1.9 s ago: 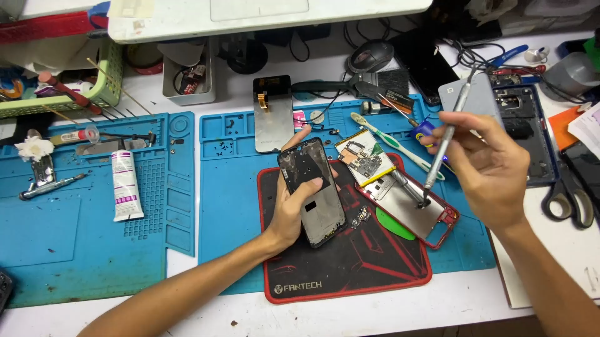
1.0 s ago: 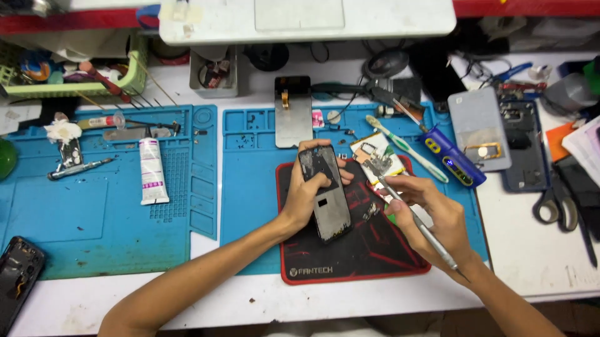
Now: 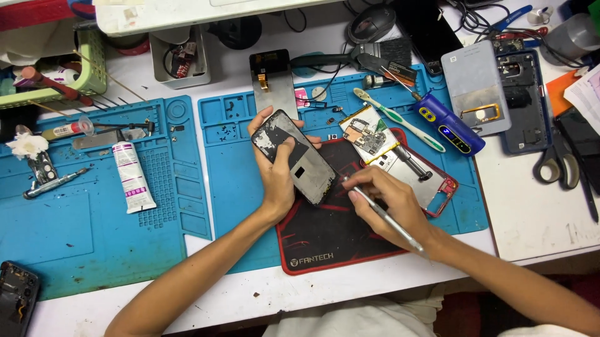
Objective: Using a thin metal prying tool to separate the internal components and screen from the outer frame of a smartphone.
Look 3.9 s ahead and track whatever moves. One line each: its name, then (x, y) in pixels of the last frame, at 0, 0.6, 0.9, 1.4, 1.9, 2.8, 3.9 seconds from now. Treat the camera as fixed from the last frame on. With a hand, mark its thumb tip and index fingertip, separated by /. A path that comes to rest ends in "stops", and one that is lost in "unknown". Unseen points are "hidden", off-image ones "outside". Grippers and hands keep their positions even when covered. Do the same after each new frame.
black smartphone frame with gray metal plate: (293, 157) (288, 140) (285, 144) (288, 149) (290, 147) (285, 143) (282, 141)
thin silver metal prying tool: (382, 213) (365, 201) (374, 201) (373, 201) (378, 203) (376, 205) (371, 200)
left hand: (290, 141)/(272, 111) (280, 119)/(294, 106) (281, 125)/(295, 112) (281, 125)/(301, 118) (284, 125)/(303, 120) (287, 118)/(282, 120) (283, 120)/(272, 123)
right hand: (353, 190)/(346, 184) (340, 176)/(335, 166) (346, 174)/(342, 167) (342, 174)/(342, 172) (346, 171)/(345, 172) (347, 179)/(341, 176) (342, 174)/(342, 173)

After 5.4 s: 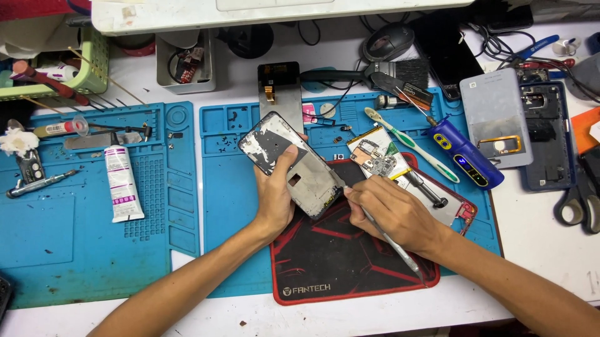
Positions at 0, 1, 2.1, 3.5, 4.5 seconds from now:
black smartphone frame with gray metal plate: (292, 165) (300, 172) (301, 171) (307, 176) (301, 172)
thin silver metal prying tool: (385, 235) (390, 244) (391, 244) (387, 238) (394, 248)
left hand: (298, 144)/(296, 133) (306, 151)/(309, 144) (306, 151)/(307, 145) (316, 156)/(319, 147) (301, 153)/(303, 144)
right hand: (353, 200)/(352, 204) (356, 209)/(362, 216) (355, 210)/(359, 213) (353, 202)/(360, 209) (359, 214)/(366, 217)

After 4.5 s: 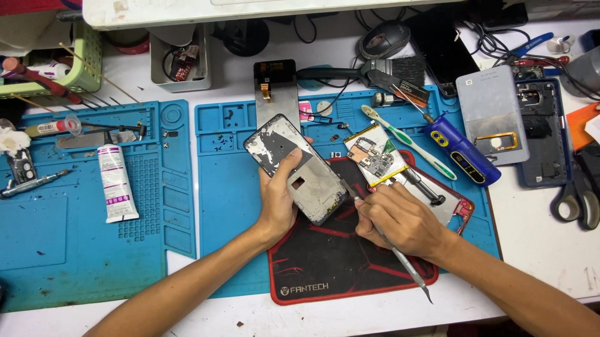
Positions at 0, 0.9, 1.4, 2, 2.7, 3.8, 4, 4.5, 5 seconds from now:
black smartphone frame with gray metal plate: (296, 169) (301, 171) (299, 170) (300, 172) (305, 177) (309, 180) (306, 175) (304, 175) (301, 173)
thin silver metal prying tool: (391, 245) (389, 242) (392, 244) (393, 247) (376, 233) (380, 234) (388, 248) (384, 242) (386, 247)
left hand: (296, 150)/(298, 141) (306, 154)/(309, 145) (303, 151)/(306, 142) (308, 153)/(314, 142) (317, 159)/(324, 147) (322, 161)/(328, 153) (320, 155)/(326, 147) (316, 156)/(320, 147) (308, 154)/(312, 145)
right hand: (356, 211)/(363, 214) (353, 209)/(365, 215) (357, 210)/(364, 215) (358, 210)/(363, 213) (343, 194)/(350, 199) (348, 193)/(353, 198) (354, 208)/(360, 215) (351, 206)/(356, 210) (355, 211)/(357, 214)

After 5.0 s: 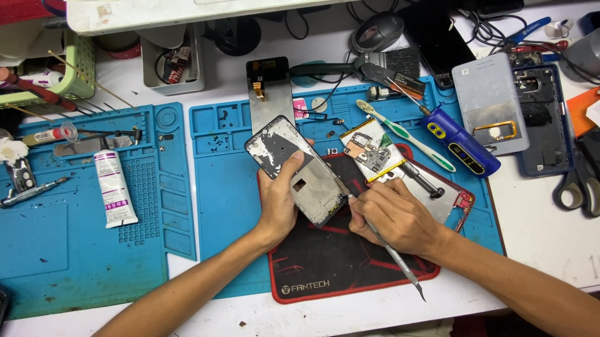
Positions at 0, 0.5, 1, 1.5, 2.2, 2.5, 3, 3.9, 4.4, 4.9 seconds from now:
black smartphone frame with gray metal plate: (297, 171) (296, 171) (297, 170) (302, 176) (300, 172) (301, 174) (303, 177) (303, 174) (305, 176) (307, 178)
thin silver metal prying tool: (385, 243) (392, 234) (392, 234) (386, 222) (391, 232) (388, 229) (390, 232) (394, 236) (393, 236) (390, 231)
left hand: (302, 152)/(307, 142) (299, 153)/(304, 142) (300, 153)/(305, 144) (306, 158)/(313, 147) (303, 155)/(310, 146) (307, 155)/(314, 146) (313, 156)/(322, 147) (312, 154)/(320, 147) (311, 156)/(322, 146) (317, 156)/(326, 153)
right hand: (353, 208)/(355, 211) (357, 202)/(354, 203) (358, 202)/(356, 204) (352, 189)/(354, 188) (352, 198)/(355, 202) (351, 196)/(355, 200) (352, 196)/(356, 202) (354, 198)/(356, 204) (353, 198)/(357, 203) (351, 192)/(354, 196)

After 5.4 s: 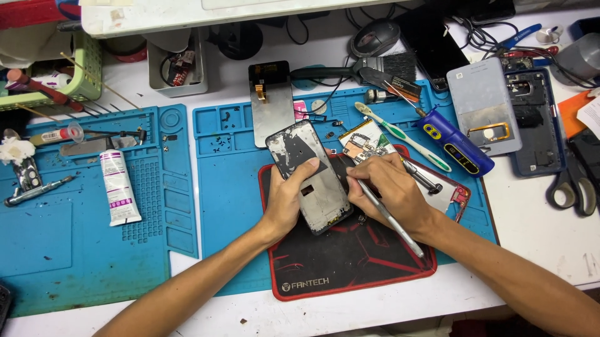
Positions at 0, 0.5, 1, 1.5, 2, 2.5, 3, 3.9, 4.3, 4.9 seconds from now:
thin silver metal prying tool: (386, 215) (391, 231) (390, 230) (389, 230) (388, 231) (386, 223) (386, 212) (384, 217) (389, 225) (389, 225)
left hand: (315, 155)/(324, 153) (316, 153)/(322, 151) (315, 153)/(325, 148) (314, 154)/(322, 150) (312, 155)/(321, 155) (320, 158)/(330, 160) (326, 164)/(333, 168) (325, 160)/(335, 166) (323, 155)/(336, 161) (324, 162)/(336, 164)
right hand: (350, 177)/(353, 179) (351, 191)/(355, 197) (351, 191)/(354, 196) (350, 191)/(353, 196) (350, 192)/(352, 195) (349, 185)/(351, 188) (349, 177)/(351, 179) (348, 180)/(349, 182) (351, 185)/(352, 187) (350, 184)/(353, 186)

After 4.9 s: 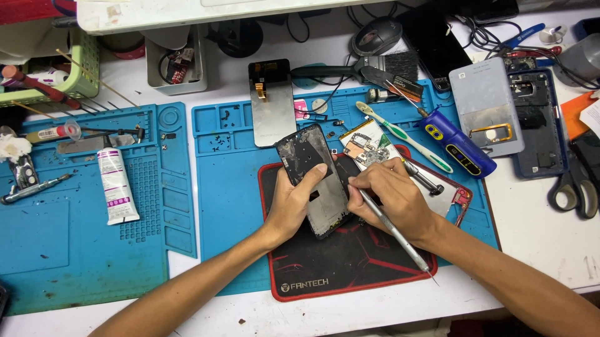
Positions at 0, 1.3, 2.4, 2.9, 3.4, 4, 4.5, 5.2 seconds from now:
left hand: (325, 163)/(337, 165) (324, 165)/(336, 169) (330, 164)/(335, 183) (332, 169)/(327, 195) (332, 171)/(335, 192) (336, 167)/(339, 189) (329, 175)/(336, 190) (321, 162)/(321, 146)

